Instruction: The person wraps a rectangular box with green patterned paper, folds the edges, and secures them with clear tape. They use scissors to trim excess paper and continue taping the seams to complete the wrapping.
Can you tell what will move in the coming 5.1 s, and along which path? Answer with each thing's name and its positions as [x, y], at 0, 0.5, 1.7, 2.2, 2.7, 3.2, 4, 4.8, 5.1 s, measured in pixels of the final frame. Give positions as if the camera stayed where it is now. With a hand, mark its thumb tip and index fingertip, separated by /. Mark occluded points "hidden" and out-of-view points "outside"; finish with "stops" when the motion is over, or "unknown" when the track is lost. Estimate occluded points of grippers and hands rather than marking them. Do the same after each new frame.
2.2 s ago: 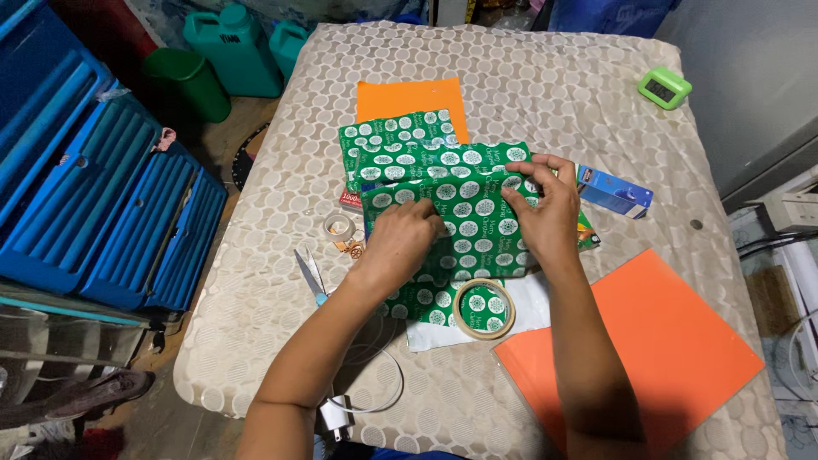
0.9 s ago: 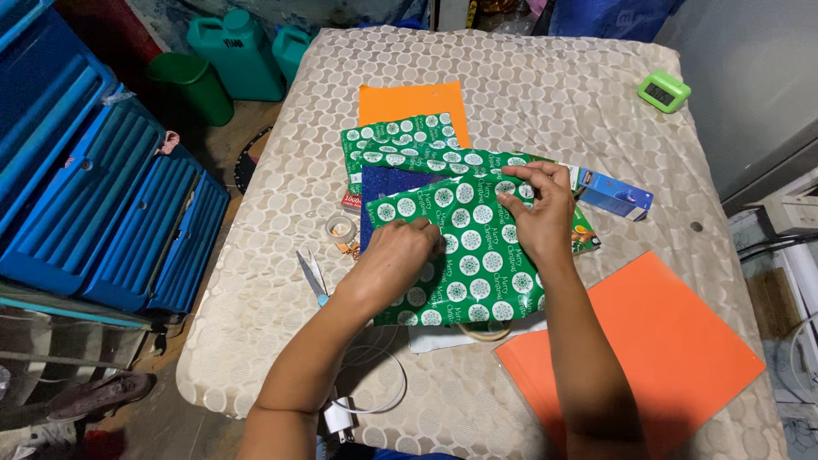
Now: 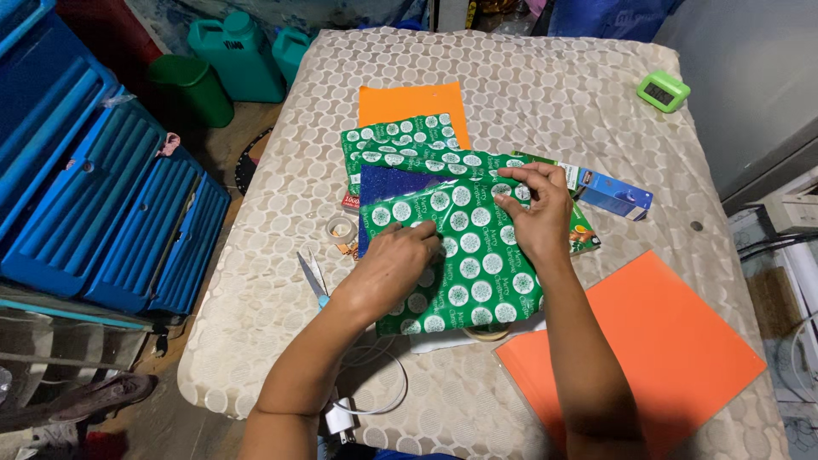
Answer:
box wrapped in green patterned paper: [455, 245] [462, 222] [465, 228] [465, 228] [457, 253] [459, 260] stops
piece of clear tape: hidden hidden hidden [436, 262] [442, 241] [459, 229] stops
left hand: [424, 258]/[432, 256] [443, 245]/[434, 229] [439, 256]/[428, 245] [429, 266]/[420, 256] [431, 240]/[433, 238] [444, 223]/[448, 227] [451, 236]/[457, 239] [451, 228]/[450, 227] [450, 227]/[451, 225]
right hand: [498, 199]/[507, 171] [512, 189]/[521, 160] [511, 193]/[518, 161] [515, 191]/[522, 157] [512, 204]/[517, 169] [483, 234]/[485, 216] [481, 233]/[483, 229] [484, 230]/[484, 222] [473, 246]/[479, 236]

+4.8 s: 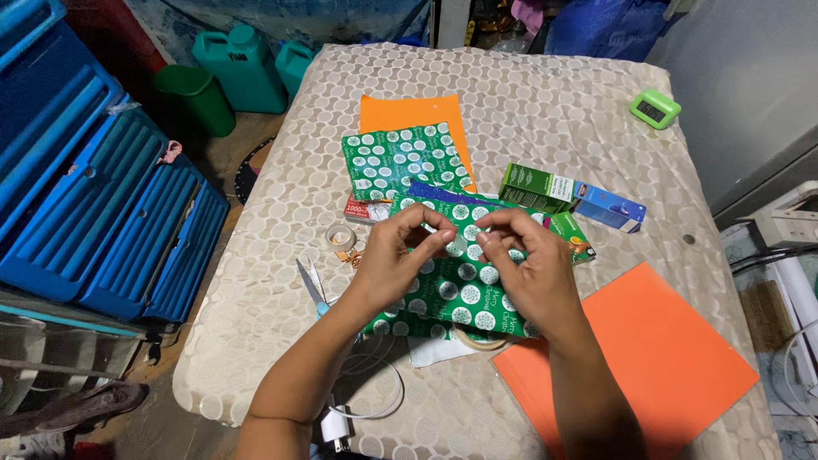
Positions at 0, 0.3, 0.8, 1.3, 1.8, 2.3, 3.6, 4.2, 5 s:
piece of clear tape: [460, 241] [458, 242] [463, 240] [463, 249] [454, 249] [447, 262] [439, 244] [449, 255] [425, 264]
left hand: [449, 235]/[448, 234] [448, 235]/[448, 233] [455, 244]/[449, 230] [457, 250]/[448, 243] [436, 246]/[440, 237] [439, 262]/[431, 251] [429, 239]/[432, 226] [443, 250]/[441, 245] [421, 261]/[422, 247]
right hand: [481, 237]/[480, 229] [470, 252]/[476, 243] [471, 249]/[471, 244] [473, 252]/[468, 259] [468, 255]/[468, 260] [458, 266]/[452, 270] [457, 277]/[460, 261] [457, 267]/[457, 258] [433, 274]/[432, 256]

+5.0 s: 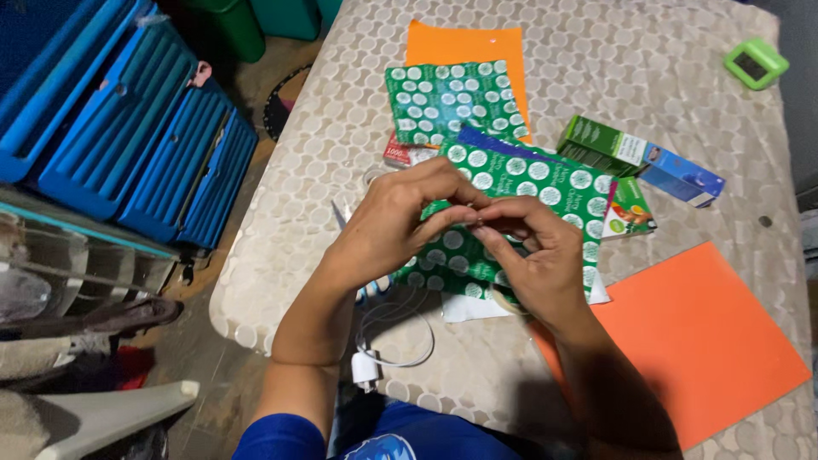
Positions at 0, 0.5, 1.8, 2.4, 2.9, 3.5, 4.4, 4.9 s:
blue-handled scissors: [362, 273] [362, 273] [432, 273] [492, 253] [496, 252] [509, 235] [441, 328] [441, 328]
piece of clear tape: [476, 221] [414, 155] [390, 129] [423, 122] [437, 134] [491, 192] [449, 151] [509, 218]
left hand: [474, 218]/[478, 201] [403, 157]/[398, 137] [374, 144]/[364, 125] [408, 130]/[401, 100] [427, 141]/[418, 104] [477, 190]/[480, 138] [443, 155]/[445, 146] [507, 209]/[515, 178]
right hand: [481, 231]/[483, 211] [391, 296]/[394, 282] [438, 294]/[429, 235] [502, 312]/[473, 261] [502, 309]/[473, 257] [501, 284]/[491, 243] [460, 343]/[456, 319] [526, 242]/[521, 226]

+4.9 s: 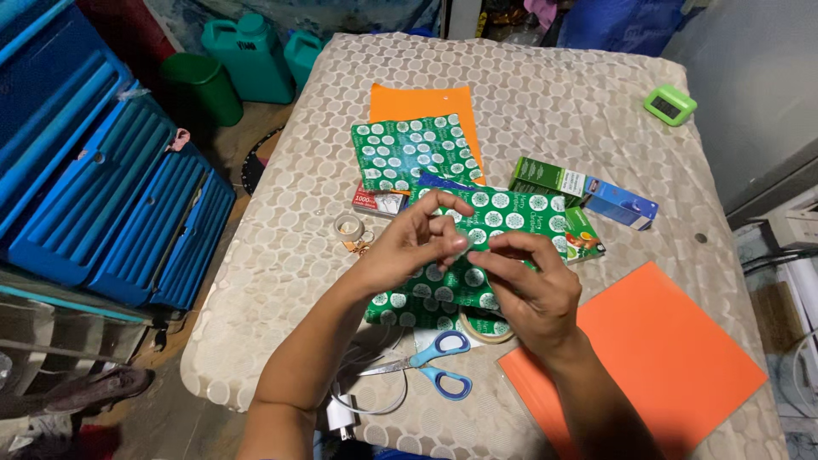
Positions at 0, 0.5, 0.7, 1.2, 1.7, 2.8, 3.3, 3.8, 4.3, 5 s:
box wrapped in green patterned paper: [484, 247] [484, 247] [484, 247] [486, 249] [468, 249] [477, 230] [482, 224] [478, 215] [486, 226] [466, 252]
piece of clear tape: [467, 249] [475, 259] [480, 241] [550, 192] [558, 202] [575, 197] [579, 193] [577, 191] [577, 187] [576, 183]
left hand: [464, 241]/[469, 215] [471, 260]/[487, 233] [462, 231]/[472, 213] [426, 207]/[422, 179] [428, 181]/[429, 161] [440, 208]/[442, 185] [460, 197]/[468, 186] [460, 189]/[468, 178] [468, 178]/[473, 159] [440, 208]/[437, 198]
right hand: [484, 270]/[476, 255] [482, 263]/[482, 251] [500, 242]/[505, 234] [543, 213]/[564, 186] [540, 236]/[568, 197] [547, 219]/[585, 183] [558, 203]/[595, 176] [550, 205]/[594, 175] [552, 205]/[611, 180] [530, 215]/[585, 177]

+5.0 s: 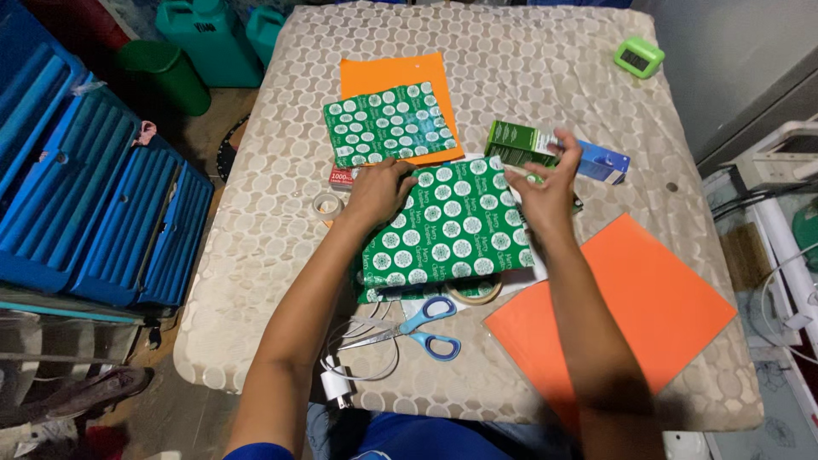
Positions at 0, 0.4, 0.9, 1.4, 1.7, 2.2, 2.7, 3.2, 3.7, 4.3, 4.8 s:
box wrapped in green patterned paper: [445, 222] [442, 220] [439, 217] [433, 204] [439, 202] [442, 198] [437, 197] [439, 202] [439, 200] [445, 202] [441, 209]
piece of clear tape: [547, 141] [517, 170] [475, 211] hidden hidden hidden hidden hidden hidden hidden hidden
left hand: [414, 181]/[411, 171] [413, 169]/[411, 170] [415, 165]/[410, 165] [452, 261]/[453, 221] [452, 265]/[460, 229] [448, 262]/[460, 229] [453, 264]/[459, 229] [445, 257]/[454, 227] [434, 252]/[451, 225] [439, 249]/[439, 218] [387, 171]/[383, 169]
right hand: [504, 178]/[556, 134] [477, 274]/[478, 221] [481, 258]/[483, 208] [486, 252]/[499, 202] [517, 246]/[563, 172] [531, 238]/[570, 174] [527, 235]/[570, 177] [522, 240]/[561, 180] [523, 239]/[556, 183] [521, 237]/[542, 189] [519, 243]/[534, 197]

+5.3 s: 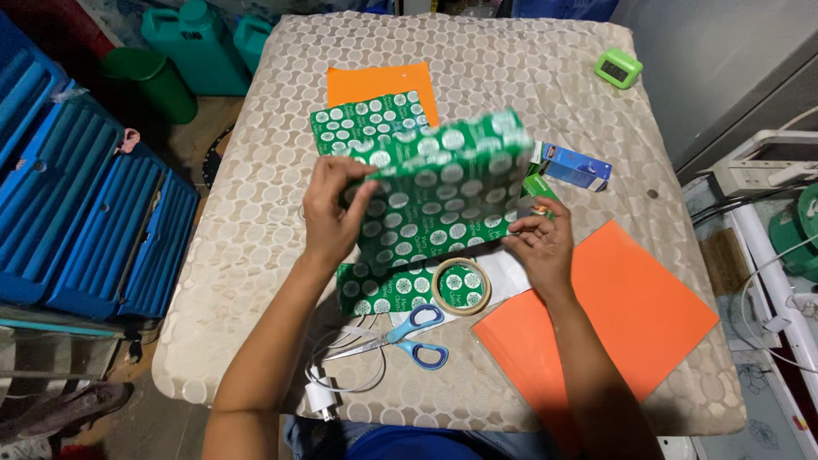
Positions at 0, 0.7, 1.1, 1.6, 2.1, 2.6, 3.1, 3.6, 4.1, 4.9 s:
piece of clear tape: hidden hidden [478, 213] [446, 203] [434, 201] [393, 208] hidden hidden hidden hidden
left hand: [372, 184]/[369, 174] [398, 213]/[401, 201] [399, 215]/[402, 202] [399, 216]/[401, 201] [400, 214]/[399, 198] [404, 224]/[381, 200] [386, 244]/[385, 208] stops
right hand: [505, 238]/[535, 200] [555, 207]/[578, 189] [498, 210]/[492, 203] [466, 206]/[462, 194] [448, 202]/[454, 195] [395, 210]/[407, 201] [399, 208]/[405, 199] [382, 227]/[386, 210] [380, 226]/[387, 208] [384, 234]/[391, 215]

